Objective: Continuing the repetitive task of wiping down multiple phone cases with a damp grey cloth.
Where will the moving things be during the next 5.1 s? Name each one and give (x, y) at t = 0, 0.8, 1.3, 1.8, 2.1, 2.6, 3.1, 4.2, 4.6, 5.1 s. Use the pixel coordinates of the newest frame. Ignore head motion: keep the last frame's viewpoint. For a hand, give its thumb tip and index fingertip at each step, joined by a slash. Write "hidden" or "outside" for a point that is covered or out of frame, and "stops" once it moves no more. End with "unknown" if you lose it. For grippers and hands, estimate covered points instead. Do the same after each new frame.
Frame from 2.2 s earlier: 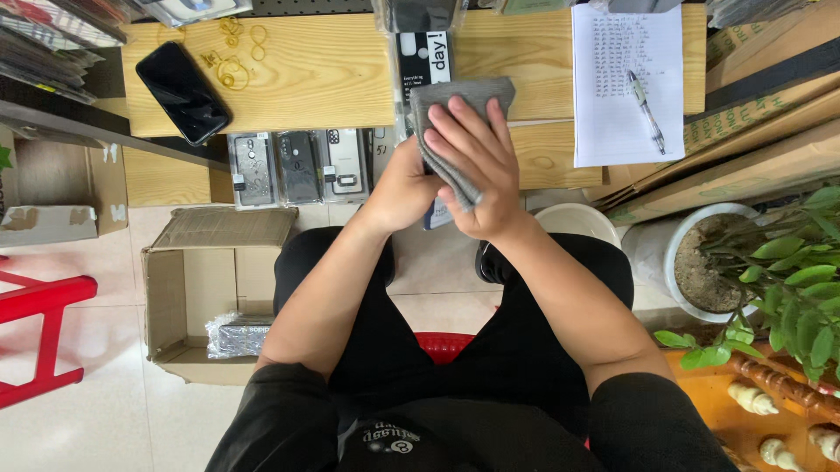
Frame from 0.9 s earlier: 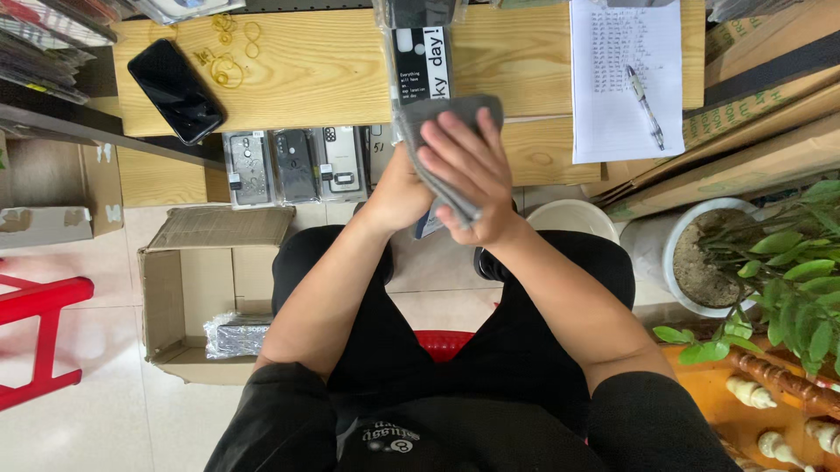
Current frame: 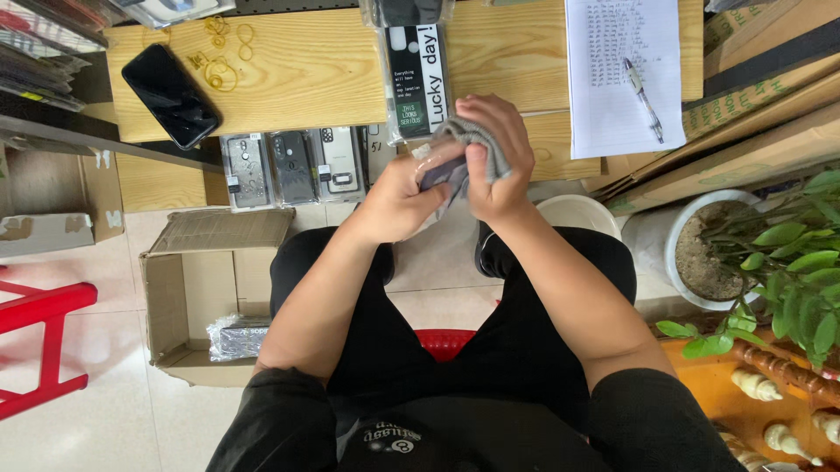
grey cloth: (475, 147) (443, 126) (488, 108) (425, 143) (457, 135) (486, 111) (444, 142) (447, 162) (496, 127) (442, 163)
navy-edged A51 phone case in plastic sleeve: (438, 181) (429, 208) (433, 200) (420, 228) (424, 199) (426, 193) (404, 150) (363, 96) (398, 111) (335, 87)
left hand: (448, 194)/(473, 150) (440, 188)/(451, 141) (437, 190)/(450, 103) (449, 166)/(448, 96) (439, 181)/(435, 98) (433, 162)/(426, 88) (386, 110)/(383, 87) (393, 122)/(394, 121) (430, 138)/(426, 127) (362, 110)/(363, 120)
right hand: (475, 153)/(459, 116) (443, 183)/(432, 125) (484, 127)/(480, 83) (430, 210)/(399, 144) (455, 166)/(449, 110) (513, 119)/(496, 101) (437, 176)/(431, 114) (454, 188)/(454, 134) (488, 153)/(493, 90) (471, 163)/(460, 148)

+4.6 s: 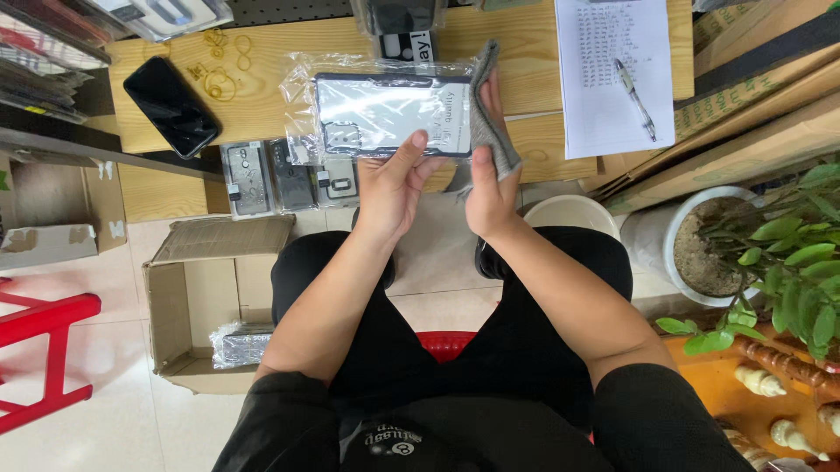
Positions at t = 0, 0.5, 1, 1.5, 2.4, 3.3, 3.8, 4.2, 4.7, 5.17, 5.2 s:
grey cloth: (488, 128) (438, 166) (497, 124) (411, 164) (497, 108) (434, 157) (498, 102) (401, 224) (462, 140) (430, 207) (417, 214)
navy-edged A51 phone case in plastic sleeve: (392, 115) (330, 94) (405, 127) (392, 106) (470, 182) (440, 95) (443, 159) (372, 128) (442, 170) (383, 136) (368, 126)
left hand: (424, 141)/(421, 131) (357, 116)/(359, 126) (438, 152)/(426, 125) (377, 144)/(388, 116) (477, 193)/(493, 146) (411, 143)/(449, 111) (438, 172)/(452, 103) (358, 117)/(349, 84) (441, 159)/(421, 111) (369, 123)/(344, 82) (358, 119)/(332, 78)
right hand: (481, 154)/(484, 92) (466, 165)/(455, 150) (513, 125)/(499, 87) (400, 250)/(375, 195) (496, 147)/(497, 78) (427, 200)/(418, 134) (526, 114)/(506, 97) (401, 263)/(391, 207) (467, 179)/(455, 119) (446, 214)/(418, 169) (432, 230)/(402, 183)

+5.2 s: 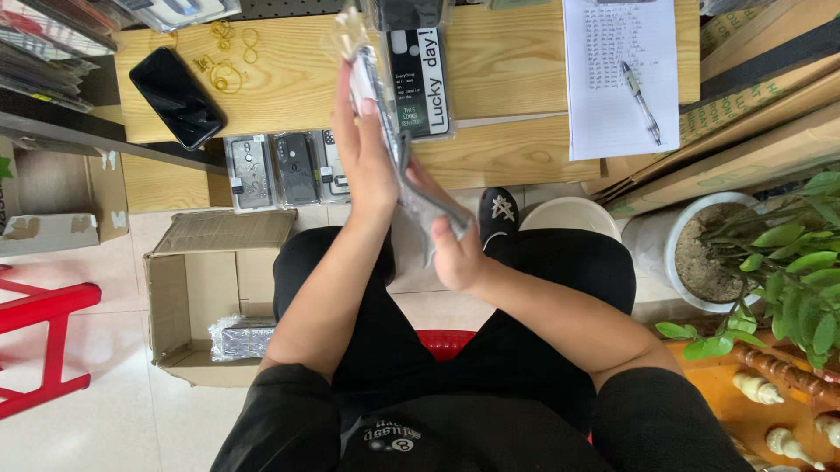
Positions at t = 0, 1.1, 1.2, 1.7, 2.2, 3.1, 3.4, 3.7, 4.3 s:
grey cloth: (423, 210) (470, 147) (437, 190) (464, 150) (488, 132) (446, 155) (471, 139) (501, 112) (452, 111)
navy-edged A51 phone case in plastic sleeve: (377, 121) (409, 135) (377, 116) (438, 153) (463, 176) (445, 186) (439, 189) (444, 184) (434, 200)
left hand: (367, 113)/(343, 71) (408, 127)/(374, 77) (370, 109)/(329, 70) (438, 152)/(412, 100) (475, 178)/(460, 104) (439, 184)/(474, 173) (450, 196)/(476, 157) (436, 179)/(456, 106) (429, 196)/(446, 115)
right hand: (437, 226)/(409, 178) (500, 160)/(460, 136) (452, 203)/(425, 157) (473, 187)/(459, 121) (510, 167)/(483, 101) (419, 227)/(393, 168) (472, 145)/(456, 109) (521, 104)/(505, 99) (452, 156)/(449, 108)

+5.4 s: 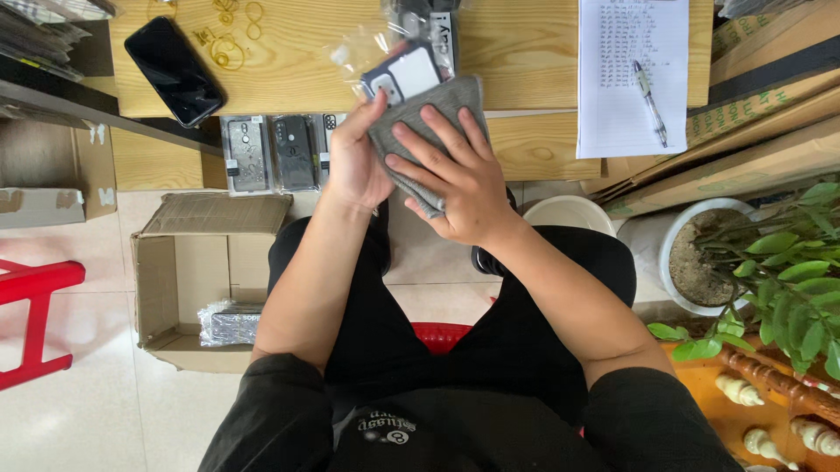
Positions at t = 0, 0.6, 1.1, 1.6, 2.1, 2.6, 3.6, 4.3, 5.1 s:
grey cloth: (428, 138) (445, 165) (485, 142) (517, 115) (508, 126) (471, 150) (419, 165) (526, 98) (515, 89)
navy-edged A51 phone case in plastic sleeve: (409, 89) (352, 76) (398, 85) (415, 104) (406, 100) (378, 87) (420, 104) (449, 133) (469, 153)
left hand: (386, 98)/(406, 56) (285, 71)/(323, 31) (429, 120)/(429, 112) (447, 139)/(441, 119) (437, 132)/(437, 129) (415, 117)/(416, 105) (374, 119)/(453, 104) (439, 169)/(450, 139) (457, 172)/(465, 106)
right hand: (404, 202)/(385, 162) (459, 171)/(429, 151) (500, 148)/(482, 130) (533, 125)/(503, 93) (523, 132)/(505, 105) (489, 145)/(477, 133) (398, 246)/(374, 190) (576, 91)/(560, 84) (512, 122)/(512, 57)

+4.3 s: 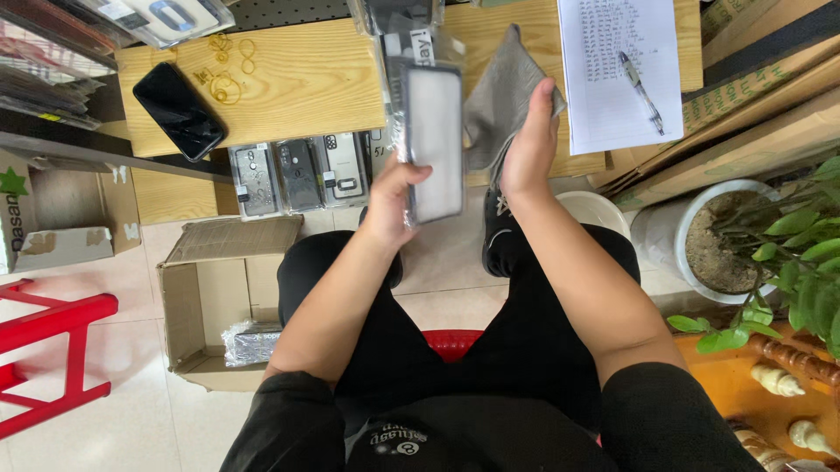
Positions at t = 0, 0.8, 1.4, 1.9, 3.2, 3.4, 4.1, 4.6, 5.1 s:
grey cloth: (507, 102) (487, 97) (412, 183) (500, 90) (431, 145) (423, 158) (444, 131) (426, 142) (479, 108)
navy-edged A51 phone case in plastic sleeve: (433, 144) (453, 162) (416, 113) (475, 179) (435, 210) (416, 226) (422, 172) (423, 226) (438, 190)
left hand: (426, 180)/(436, 149) (441, 182)/(445, 117) (369, 140)/(381, 84) (480, 226)/(482, 138) (454, 167)/(459, 150) (459, 169)/(461, 144) (440, 165)/(452, 149) (450, 161)/(444, 97) (443, 178)/(438, 103)
right hand: (552, 92)/(541, 85) (487, 129)/(480, 67) (389, 244)/(380, 182) (504, 108)/(496, 61) (446, 207)/(411, 145) (422, 231)/(386, 173) (446, 142)/(438, 107) (420, 213)/(401, 142) (469, 102)/(479, 92)

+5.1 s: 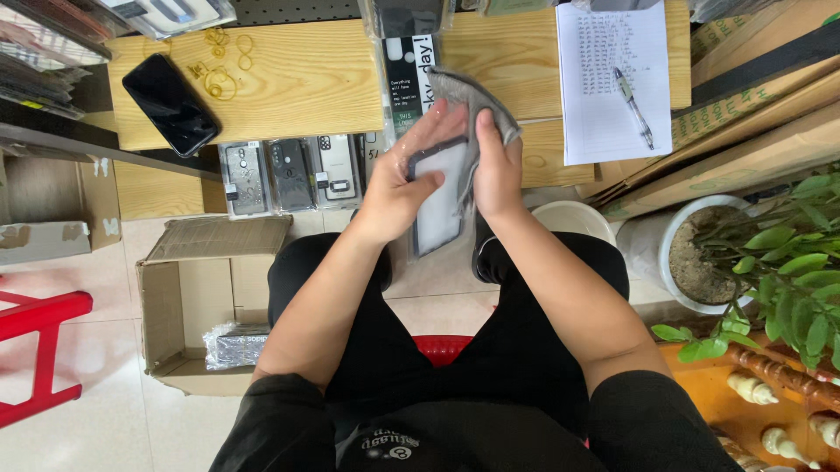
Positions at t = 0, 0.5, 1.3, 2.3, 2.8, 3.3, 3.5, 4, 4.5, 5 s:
grey cloth: (480, 115) (429, 138) (426, 148) (475, 129) (473, 124) (405, 191) (433, 143) (497, 96) (401, 177) (475, 121)
navy-edged A51 phone case in plastic sleeve: (438, 195) (426, 228) (425, 231) (419, 179) (439, 200) (365, 142) (407, 170) (448, 165) (390, 116) (452, 198)
left hand: (443, 183)/(442, 109) (446, 186)/(446, 178) (444, 176)/(450, 124) (411, 172)/(403, 87) (432, 181)/(439, 111) (336, 97)/(346, 109) (388, 106)/(393, 114) (423, 161)/(415, 120) (350, 117)/(398, 112) (472, 211)/(468, 131)
right hand: (472, 109)/(481, 99) (432, 201)/(399, 155) (417, 211)/(393, 148) (491, 127)/(472, 106) (480, 120)/(462, 92) (413, 238)/(388, 189) (443, 176)/(420, 132) (517, 106)/(519, 107) (382, 240)/(368, 183) (483, 136)/(475, 83)

